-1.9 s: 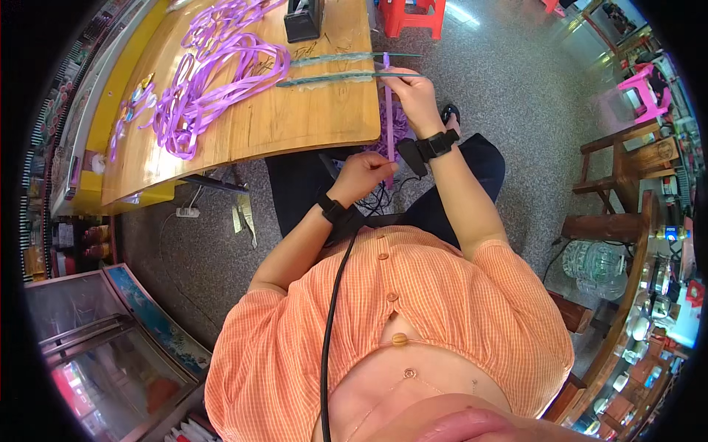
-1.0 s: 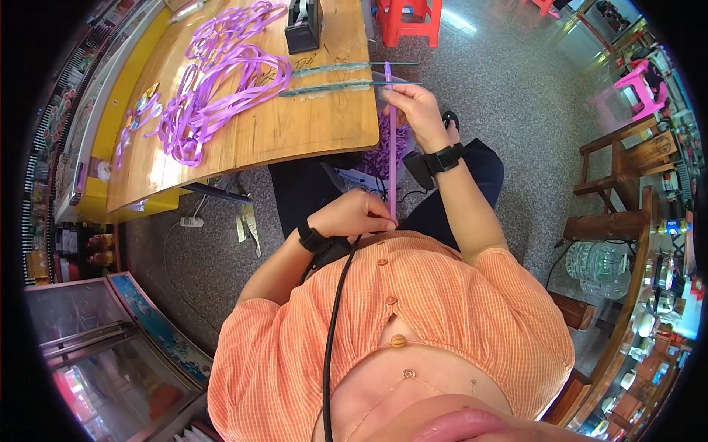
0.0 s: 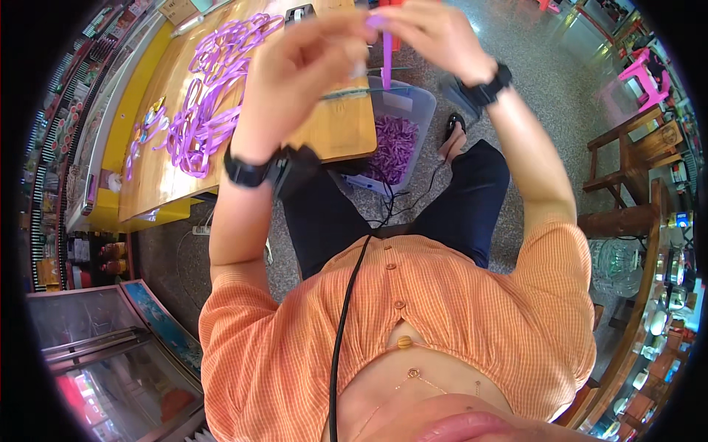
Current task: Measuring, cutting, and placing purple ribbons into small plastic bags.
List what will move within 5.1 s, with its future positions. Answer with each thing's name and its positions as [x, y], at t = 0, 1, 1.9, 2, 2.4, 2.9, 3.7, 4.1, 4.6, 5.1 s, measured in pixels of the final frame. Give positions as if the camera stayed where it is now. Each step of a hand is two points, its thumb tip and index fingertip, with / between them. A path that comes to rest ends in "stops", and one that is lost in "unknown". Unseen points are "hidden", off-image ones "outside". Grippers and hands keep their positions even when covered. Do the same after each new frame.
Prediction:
purple ribbon: [387, 50] [386, 85] [392, 114] [393, 113] [391, 111] [383, 61] [386, 80] stops
left hand: [361, 52]/[365, 27] [379, 68]/[379, 71] [376, 69]/[372, 68] [379, 67]/[379, 69] [379, 66]/[376, 65] [366, 51]/[370, 54] [376, 67]/[377, 68] [380, 68]/[380, 69] [381, 79]/[372, 95] [384, 84]/[385, 99]
right hand: [388, 25]/[372, 15] [390, 114]/[396, 122] [398, 167]/[398, 169] [401, 165]/[400, 167] [403, 158]/[395, 153] [375, 43]/[373, 34] [394, 79]/[386, 74] [385, 99]/[380, 103] [387, 96]/[382, 100] [350, 42]/[352, 50]

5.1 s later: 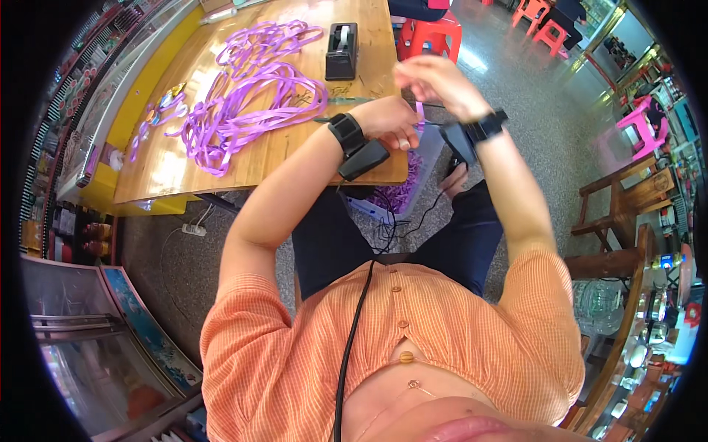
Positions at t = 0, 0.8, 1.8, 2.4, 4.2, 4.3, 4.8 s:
right hand: [400, 70]/[397, 78] [342, 35]/[347, 38] [424, 101]/[428, 104] [421, 108]/[431, 104] [430, 116]/[417, 115] [423, 119]/[410, 118] [417, 115]/[402, 117]

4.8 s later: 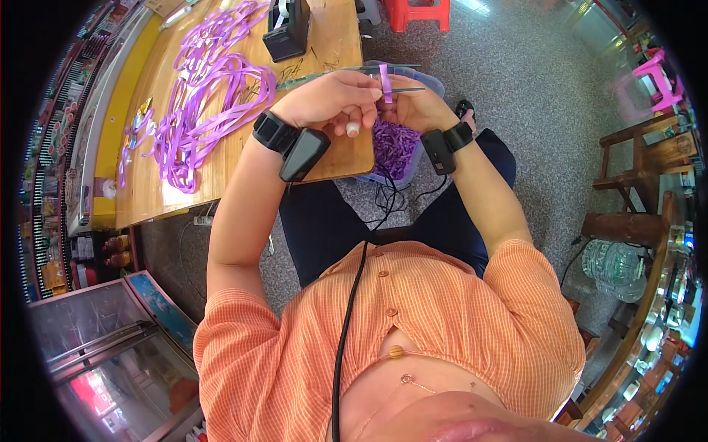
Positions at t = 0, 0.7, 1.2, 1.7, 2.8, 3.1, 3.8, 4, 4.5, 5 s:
purple ribbon: [386, 84] [388, 83] [430, 82] hidden hidden hidden hidden hidden hidden hidden
purple ribbon: hidden hidden hidden hidden [351, 74] [362, 75] [375, 89] [383, 89] [388, 108] [382, 82]
large bunch of purple ribbons: [206, 114] [206, 114] [206, 114] [219, 109] [180, 134] [215, 112] [185, 136] [185, 136] [220, 113] [182, 142]
left hand: [377, 94]/[385, 100] [381, 92]/[380, 106] [348, 82]/[362, 79] [205, 92]/[199, 94] [252, 98]/[259, 77] [206, 98]/[206, 90] [303, 74]/[293, 72] [304, 68]/[292, 70] [219, 77]/[223, 63] [263, 70]/[273, 53]
right hand: [389, 79]/[372, 83] [393, 71]/[373, 80] [440, 70]/[428, 73] [415, 95]/[414, 89] [435, 72]/[419, 62] [479, 79]/[465, 66] [453, 93]/[441, 80] [468, 97]/[457, 84] [484, 96]/[472, 84] [495, 104]/[482, 92]

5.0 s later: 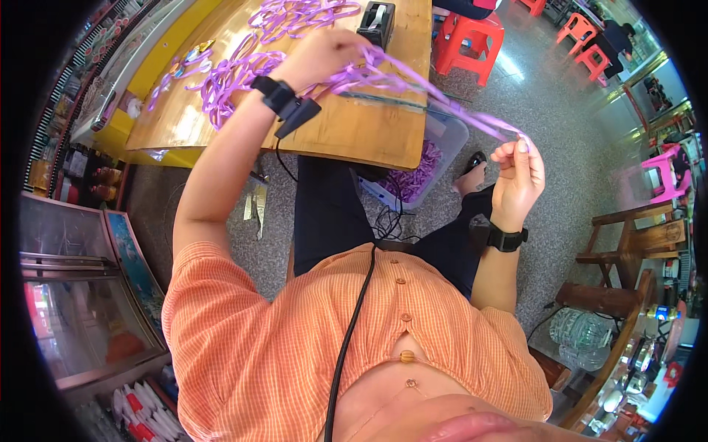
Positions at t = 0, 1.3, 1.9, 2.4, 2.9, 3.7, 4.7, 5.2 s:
purple ribbon: [448, 103] [459, 113] [450, 134] [385, 94] [362, 87] [379, 82] [499, 112] [486, 128]
large bunch of purple ribbons: [260, 77] [270, 74] [260, 85] [299, 70] [264, 79] stops
left hand: [354, 55]/[367, 45] [326, 52]/[328, 48] [399, 93]/[391, 89] [327, 7]/[330, 12] outside unknown
right hand: [526, 147]/[519, 136] [549, 162]/[543, 150] [519, 160]/[513, 149] [458, 98]/[448, 87] [375, 57]/[370, 47] [420, 62]/[415, 53] [534, 106]/[528, 90] [499, 127]/[492, 105]

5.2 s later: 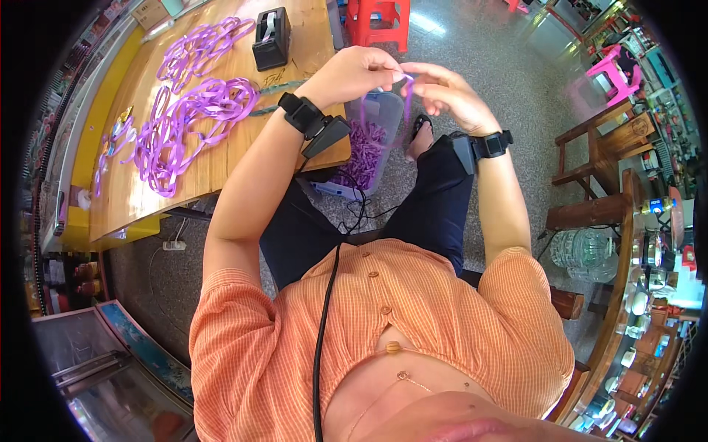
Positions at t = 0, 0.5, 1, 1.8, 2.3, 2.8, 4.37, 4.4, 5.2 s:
purple ribbon: [407, 93] [401, 76] [395, 70] [378, 74] [358, 86] [364, 111] [366, 143] [366, 143] [371, 149]
left hand: [397, 76]/[398, 77] [391, 71]/[391, 68] [386, 65]/[385, 61] [370, 58]/[369, 59] [355, 74]/[362, 69] [354, 69]/[364, 65] [372, 201]/[370, 203] [371, 202]/[369, 204] [382, 216]/[376, 214]
right hand: [419, 87]/[407, 68] [398, 87]/[392, 80] [403, 75]/[402, 62] [381, 66]/[372, 59] [360, 87]/[352, 81] [366, 149]/[361, 150] [376, 206]/[367, 214] [378, 202]/[368, 210] [358, 89]/[353, 93]

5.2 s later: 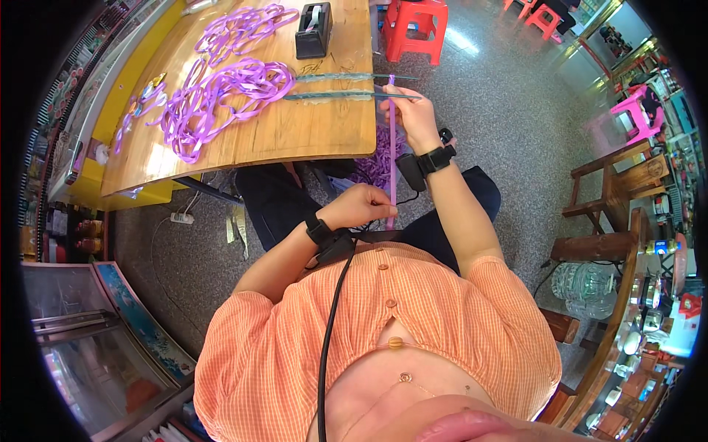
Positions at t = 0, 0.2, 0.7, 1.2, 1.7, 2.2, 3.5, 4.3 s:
purple ribbon: [393, 149] [392, 150] [393, 153] [399, 154] [396, 54] [389, 86] [391, 89] [394, 121]
left hand: [394, 215]/[389, 213] [393, 213]/[388, 212] [392, 224]/[388, 223] [396, 246]/[398, 233] [381, 14]/[389, 7] [385, 57]/[385, 54] [386, 74]/[383, 74] [387, 74]/[383, 75]
right hand: [389, 91]/[384, 94] [387, 90]/[382, 91] [388, 103]/[383, 107] [406, 129]/[401, 117] [397, 30]/[390, 24] [380, 70]/[379, 75] [376, 121]/[376, 119] [398, 174]/[389, 165]

